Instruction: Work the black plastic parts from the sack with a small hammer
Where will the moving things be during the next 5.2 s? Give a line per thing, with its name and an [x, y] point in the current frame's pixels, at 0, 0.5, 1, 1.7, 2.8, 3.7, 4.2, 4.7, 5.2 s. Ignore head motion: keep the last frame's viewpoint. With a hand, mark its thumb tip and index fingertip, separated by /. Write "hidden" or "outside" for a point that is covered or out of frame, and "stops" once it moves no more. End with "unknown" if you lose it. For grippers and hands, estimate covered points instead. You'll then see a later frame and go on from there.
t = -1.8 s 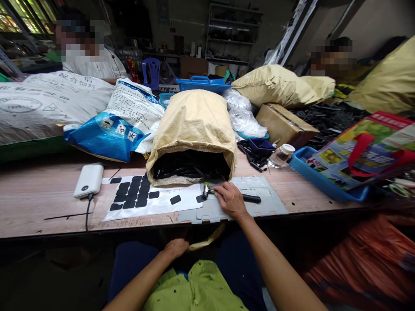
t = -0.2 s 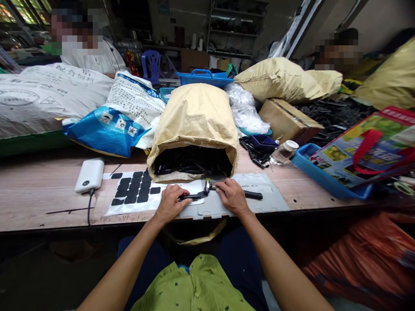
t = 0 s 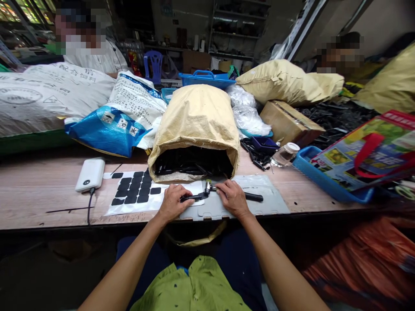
small hammer with black handle: [234, 194] [231, 197] [222, 206] [223, 208] [235, 195] [234, 198] [231, 211] [237, 200] [237, 197]
right hand: [219, 190]/[215, 186] [217, 189]/[211, 183] [206, 198]/[199, 190] [206, 200]/[198, 193] [219, 191]/[215, 186] [219, 190]/[214, 185] [215, 201]/[206, 194] [223, 191]/[217, 186] [221, 191]/[216, 186]

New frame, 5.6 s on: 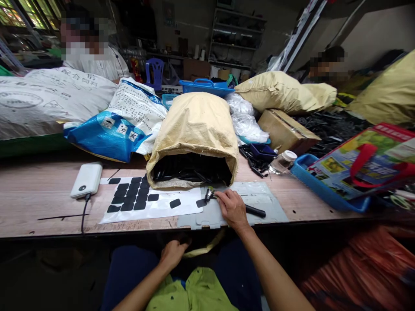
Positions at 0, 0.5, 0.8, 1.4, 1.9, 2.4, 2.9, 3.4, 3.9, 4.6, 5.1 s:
small hammer with black handle: [235, 204] [236, 203] [236, 204] [236, 204] [236, 205] [220, 215] [223, 213] [235, 205] stops
left hand: [189, 239]/[188, 241] [193, 228]/[191, 233] [162, 173]/[159, 171] [185, 205]/[188, 195] [189, 206]/[189, 201] [190, 206]/[191, 201] [190, 207]/[191, 201] [188, 206]/[189, 201] [186, 208]/[187, 202] [189, 214]/[189, 209] [189, 244]/[184, 249]
right hand: [220, 198]/[216, 193] [220, 198]/[216, 193] [219, 198]/[215, 193] [220, 198]/[216, 194] [220, 197]/[216, 193] [204, 205]/[197, 197] [208, 204]/[200, 196] [219, 196]/[213, 192] [219, 197]/[216, 193] stops

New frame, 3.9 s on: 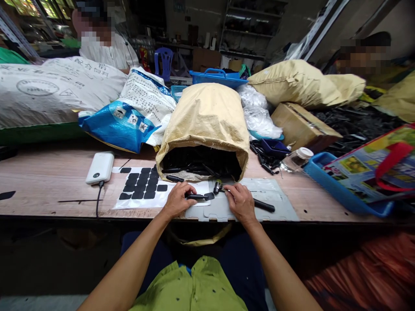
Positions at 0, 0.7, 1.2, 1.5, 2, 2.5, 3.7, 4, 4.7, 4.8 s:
small hammer with black handle: [244, 198] [244, 198] [245, 198] [245, 198] [245, 199] [245, 199] [233, 211] [232, 214] stops
left hand: [194, 200]/[195, 195] [197, 206]/[198, 202] [196, 235]/[191, 240] [195, 231]/[191, 238] [206, 202]/[199, 202] [196, 199]/[198, 194] [199, 203]/[198, 196] stops
right hand: [228, 191]/[224, 188] [227, 191]/[225, 188] [227, 191]/[225, 188] [227, 191]/[225, 187] [227, 191]/[225, 188] [228, 191]/[225, 188] [215, 200]/[209, 193] [215, 202]/[209, 196] stops

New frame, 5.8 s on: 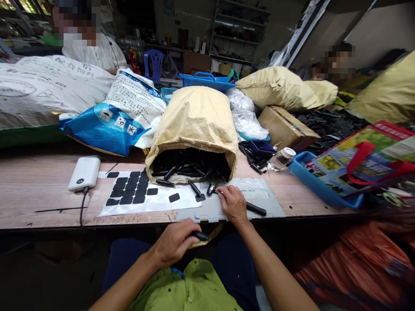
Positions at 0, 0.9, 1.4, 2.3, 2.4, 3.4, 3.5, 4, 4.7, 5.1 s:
small hammer with black handle: [237, 200] [237, 201] [237, 201] [225, 207] [222, 207] [233, 204] stops
black plastic part: [195, 188] [195, 188] [192, 194] [188, 199] [189, 198] [189, 198] [189, 198] [200, 240] hidden hidden
left hand: [197, 237]/[201, 234] [195, 226]/[199, 225] [192, 197]/[193, 194] [190, 202]/[190, 196] [190, 202]/[190, 196] [186, 201]/[187, 196] [186, 201]/[187, 196] [198, 240]/[201, 235] [186, 231]/[187, 232] [163, 186]/[163, 180]
right hand: [221, 193]/[218, 189] [221, 193]/[217, 189] [221, 194]/[218, 189] [210, 197]/[204, 189] [205, 199]/[198, 190] [217, 196]/[212, 192] stops

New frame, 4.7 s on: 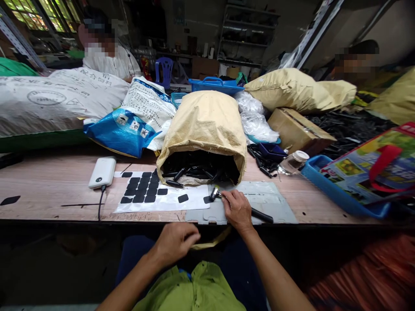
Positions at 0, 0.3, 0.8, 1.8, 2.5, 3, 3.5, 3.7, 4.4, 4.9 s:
small hammer with black handle: [243, 207] [242, 207] [242, 207] [225, 217] [242, 209] stops
black plastic part: [174, 184] [175, 185] [197, 205] [193, 203] [198, 203] [198, 204] hidden hidden hidden hidden
black plastic part: [179, 175] [179, 175] [179, 175] [179, 175] [179, 175] [179, 175] [179, 175] [179, 175] [179, 175] [186, 184]
left hand: [195, 232]/[196, 233] [173, 186]/[173, 181] [196, 206]/[195, 202] [200, 205]/[197, 202] [198, 206]/[198, 201] [199, 206]/[200, 203] [188, 240]/[191, 234] [183, 241]/[189, 231] [182, 182]/[180, 178] [184, 188]/[182, 185]
right hand: [224, 198]/[222, 193] [225, 198]/[222, 194] [225, 197]/[222, 193] [208, 206]/[201, 199] [225, 198]/[220, 192] stops

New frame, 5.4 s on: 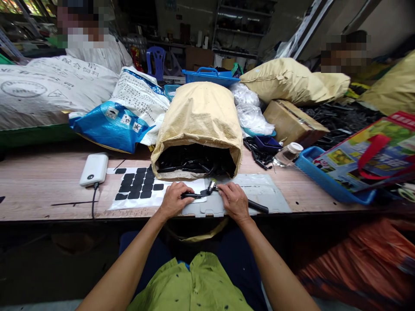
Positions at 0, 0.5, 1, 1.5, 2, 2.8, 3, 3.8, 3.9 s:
small hammer with black handle: [239, 198] [229, 200] [221, 204] [226, 206] [238, 196] stops
left hand: [193, 198]/[194, 193] [195, 199]/[195, 193] [195, 198]/[194, 193] [194, 198]/[195, 193] [194, 199]/[195, 195] [188, 228]/[191, 223] unknown
right hand: [221, 190]/[218, 186] [216, 189]/[211, 182] [204, 195]/[197, 188] [210, 195]/[203, 190] [222, 190]/[218, 187] stops

